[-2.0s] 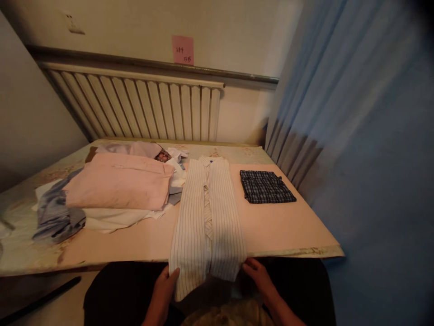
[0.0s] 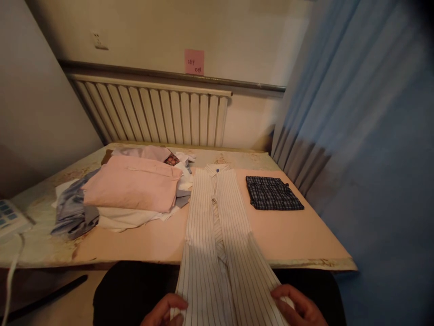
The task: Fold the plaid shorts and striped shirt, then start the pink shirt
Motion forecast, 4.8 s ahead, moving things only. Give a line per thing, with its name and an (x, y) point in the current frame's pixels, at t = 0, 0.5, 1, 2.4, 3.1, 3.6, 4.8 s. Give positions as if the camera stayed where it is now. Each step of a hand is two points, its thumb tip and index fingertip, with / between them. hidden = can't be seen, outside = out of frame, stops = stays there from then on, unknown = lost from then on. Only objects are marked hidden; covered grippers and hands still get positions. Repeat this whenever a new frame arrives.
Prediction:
white striped shirt: hidden hidden (219, 234) (214, 207) (214, 206) (214, 207) (214, 212)

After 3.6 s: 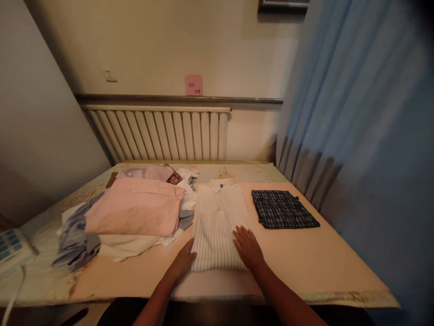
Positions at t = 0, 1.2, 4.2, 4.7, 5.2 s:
white striped shirt: (220, 227) (219, 234) (226, 241) (227, 243) (226, 238)
right hand: (237, 240)/(233, 233) (236, 254)/(232, 243) (271, 280)/(258, 259) unknown

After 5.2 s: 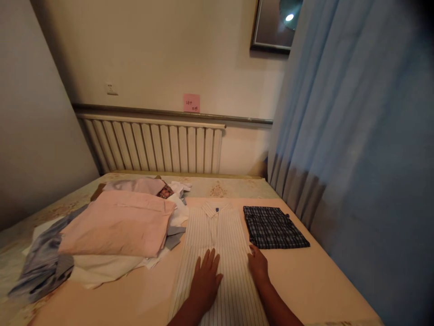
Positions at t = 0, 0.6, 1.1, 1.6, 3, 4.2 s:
white striped shirt: (216, 260) (215, 257) (215, 263) stops
left hand: (216, 275)/(220, 256) (216, 272)/(220, 254) (204, 268)/(206, 251) (195, 269)/(199, 253) (178, 278)/(192, 261) (177, 278)/(192, 265)

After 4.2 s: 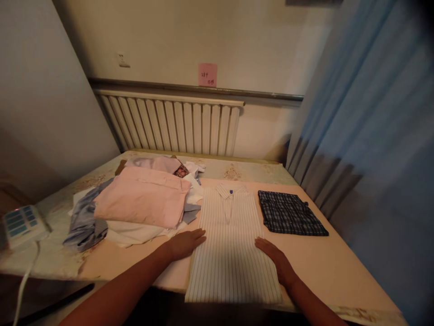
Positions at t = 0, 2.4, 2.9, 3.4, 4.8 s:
right hand: (265, 258)/(256, 244) (257, 236)/(256, 240) (259, 238)/(258, 239) (267, 250)/(267, 255) (240, 249)/(237, 237)

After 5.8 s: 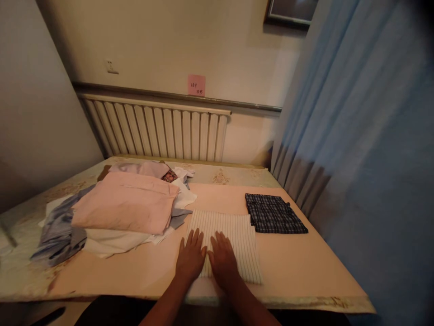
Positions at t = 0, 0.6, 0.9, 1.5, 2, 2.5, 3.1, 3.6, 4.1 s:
white striped shirt: (220, 245) (220, 245) (220, 244) (219, 243) (220, 243) (217, 245) (217, 244) (217, 243) (212, 242)
left hand: (203, 247)/(203, 234) (202, 247)/(203, 233) (202, 246)/(203, 233) (224, 238)/(226, 224) (207, 238)/(208, 225) (198, 245)/(203, 232) (193, 248)/(200, 235) stops
right hand: (212, 251)/(213, 239) (220, 255)/(219, 242) (235, 255)/(233, 241) (234, 253)/(233, 240) (235, 254)/(233, 241) (223, 245)/(222, 232) (225, 223)/(222, 216) (226, 225)/(223, 218) unknown

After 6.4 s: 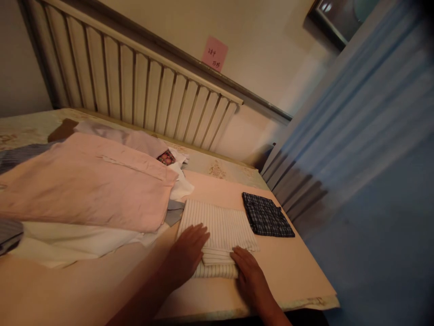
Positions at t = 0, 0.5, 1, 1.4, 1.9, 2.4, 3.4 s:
white striped shirt: (214, 238) (216, 240) (215, 240) (213, 241) (216, 241) (214, 242) (214, 249)
left hand: (196, 250)/(210, 235) (202, 255)/(216, 247) (202, 249)/(210, 239) (195, 250)/(199, 234) (195, 240)/(197, 229) (193, 245)/(194, 229) (195, 248)/(195, 230)
right hand: (246, 272)/(231, 255) (246, 265)/(233, 250) (234, 246)/(229, 234) (220, 248)/(216, 233) (197, 225)/(196, 213) (213, 230)/(211, 217) (185, 204)/(185, 208)

